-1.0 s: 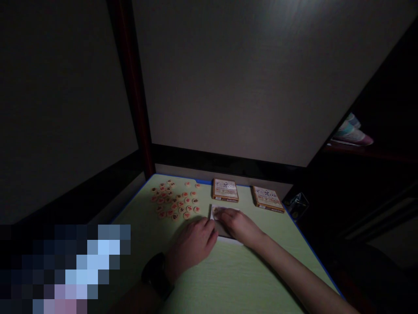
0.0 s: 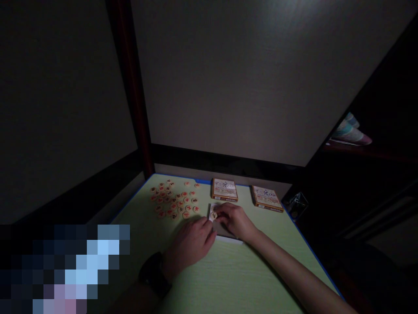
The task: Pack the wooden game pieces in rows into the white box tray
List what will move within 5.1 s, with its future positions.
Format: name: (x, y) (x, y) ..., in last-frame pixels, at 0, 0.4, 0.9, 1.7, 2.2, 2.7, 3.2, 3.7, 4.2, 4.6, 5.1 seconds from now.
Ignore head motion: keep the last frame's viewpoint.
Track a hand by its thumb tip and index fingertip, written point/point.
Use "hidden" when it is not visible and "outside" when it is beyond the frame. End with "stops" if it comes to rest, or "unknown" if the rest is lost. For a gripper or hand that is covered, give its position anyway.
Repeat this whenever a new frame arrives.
round wooden game piece: hidden hidden hidden hidden hidden hidden hidden (176, 204) (218, 215) (215, 219) (212, 222)
left hand: (213, 231)/(210, 235) (213, 232)/(210, 235) (208, 234)/(207, 240) (211, 236)/(208, 242) (196, 223)/(194, 224) (179, 219)/(175, 220) (177, 223)/(174, 223) (177, 224)/(174, 222) (186, 221)/(184, 223) (202, 234)/(199, 235) (202, 238)/(201, 238)
right hand: (218, 218)/(214, 215) (221, 219)/(214, 215) (220, 220)/(215, 216) (216, 219)/(214, 218) (203, 198)/(197, 204) (182, 197)/(178, 200) (184, 201)/(179, 201) (182, 210)/(178, 208) (221, 218)/(221, 214) (218, 223)/(217, 219) (218, 230)/(218, 225)

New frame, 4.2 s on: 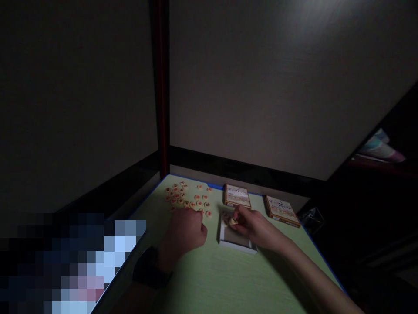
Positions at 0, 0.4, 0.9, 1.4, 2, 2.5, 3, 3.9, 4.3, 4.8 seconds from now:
round wooden game piece: (232, 222) (228, 226) (225, 229) stops
round wooden game piece: hidden hidden hidden (231, 231) (225, 237) stops
left hand: (199, 224)/(197, 226) (215, 240)/(211, 240) (214, 244)/(213, 243) (213, 244)/(214, 244) (213, 244)/(214, 244) (212, 244)/(213, 244) (214, 253)/(209, 253) (173, 205)/(174, 208) (173, 204)/(174, 202) (172, 206)/(172, 204)
right hand: (234, 225)/(234, 221) (231, 230)/(230, 226) (230, 237)/(230, 232) (234, 239)/(234, 233) (229, 244)/(228, 242) (229, 243)/(229, 240) (236, 230)/(235, 230) (195, 202)/(191, 204) (187, 204)/(184, 202) (179, 204)/(181, 201)

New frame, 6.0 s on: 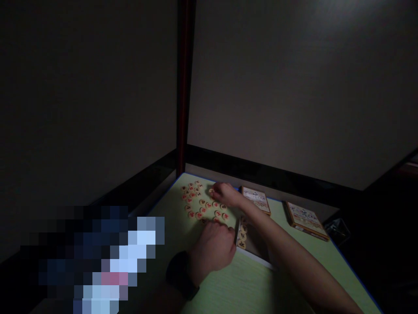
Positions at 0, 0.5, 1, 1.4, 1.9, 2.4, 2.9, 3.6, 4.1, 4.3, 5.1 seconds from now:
right hand: (212, 194)/(213, 197) (204, 197)/(205, 196) (204, 196)/(206, 197) (209, 195)/(203, 198) (206, 198)/(201, 200) (205, 198)/(200, 191) (207, 200)/(203, 199) (191, 208)/(190, 206) (182, 207)/(183, 206) (187, 196)/(183, 195) (186, 193)/(184, 194)

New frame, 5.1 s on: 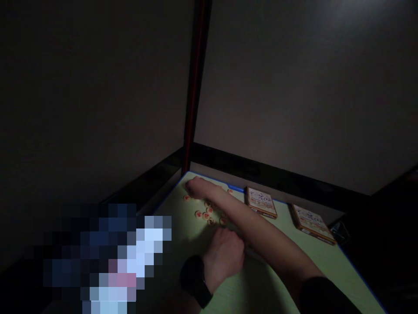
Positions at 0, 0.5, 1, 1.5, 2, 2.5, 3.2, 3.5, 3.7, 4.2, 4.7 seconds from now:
round wooden game piece: hidden (259, 236) (259, 252) stops
round wooden game piece: hidden (265, 234) (264, 242) (260, 242) (261, 248) (258, 244) stops
round wooden game piece: hidden hidden hidden hidden hidden hidden (213, 222) (213, 222) (213, 222) (209, 222) (258, 225)
left hand: (240, 250)/(237, 253) (245, 249)/(238, 253) (239, 247)/(237, 250) (239, 246)/(236, 249) (239, 247)/(235, 249) (239, 248)/(236, 250) (243, 245)/(235, 249) (246, 253)/(238, 256) (253, 273)/(243, 269) (255, 281)/(245, 270) (250, 278)/(242, 273)
right hand: (192, 193)/(189, 193) (264, 239)/(258, 234) (266, 248)/(255, 245) (266, 246)/(257, 245) (268, 250)/(259, 251) (265, 248)/(257, 249) (263, 223)/(256, 223) (238, 205)/(231, 208) (219, 205)/(214, 208) (211, 227)/(212, 227) (262, 228)/(256, 227)

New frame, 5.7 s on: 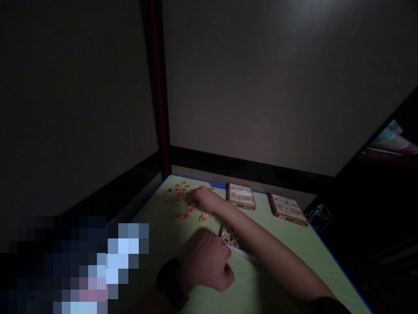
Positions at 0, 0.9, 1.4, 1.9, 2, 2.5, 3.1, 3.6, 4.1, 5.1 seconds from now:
round wooden game piece: (189, 202) (229, 208) (237, 220) stops
round wooden game piece: hidden hidden hidden hidden hidden hidden (182, 189) (182, 188) (206, 186) (230, 215)
left hand: (226, 271)/(222, 267) (226, 270)/(222, 266) (222, 266)/(219, 264) (223, 267)/(220, 263) (223, 267)/(221, 264) (225, 271)/(222, 266) (235, 277)/(225, 267) (232, 275)/(226, 267) (232, 278)/(225, 267) (226, 272)/(223, 267)
right hand: (196, 204)/(192, 209) (233, 209)/(228, 208) (242, 224)/(240, 228) (244, 223)/(239, 229) (245, 224)/(239, 229) (212, 201)/(206, 204) (188, 192)/(179, 194) (187, 193)/(183, 193) (205, 190)/(205, 186) (234, 218)/(230, 218)

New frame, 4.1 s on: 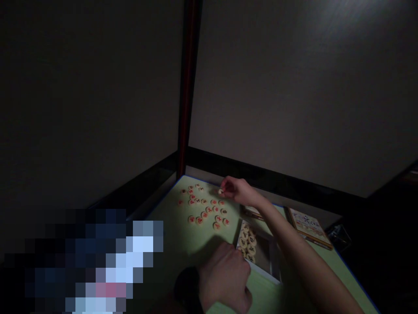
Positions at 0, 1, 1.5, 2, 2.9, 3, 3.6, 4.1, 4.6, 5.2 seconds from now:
round wooden game piece: (221, 192) (245, 226) hidden hidden hidden hidden (245, 225) stops
left hand: (247, 297)/(238, 282) (241, 289)/(236, 283) (246, 293)/(238, 283) (247, 294)/(238, 282) (238, 287)/(233, 285) (238, 287)/(233, 285) (240, 289)/(239, 286) (243, 292)/(239, 286) (242, 290)/(238, 284) (225, 246)/(224, 247)
right hand: (221, 196)/(220, 191) (248, 229)/(244, 229) (212, 190)/(207, 192) (199, 184)/(196, 181) (243, 238)/(245, 239) (243, 237)/(245, 239) (271, 234)/(266, 236) (266, 232)/(260, 232) (254, 238)/(251, 242) (280, 234)/(280, 245)

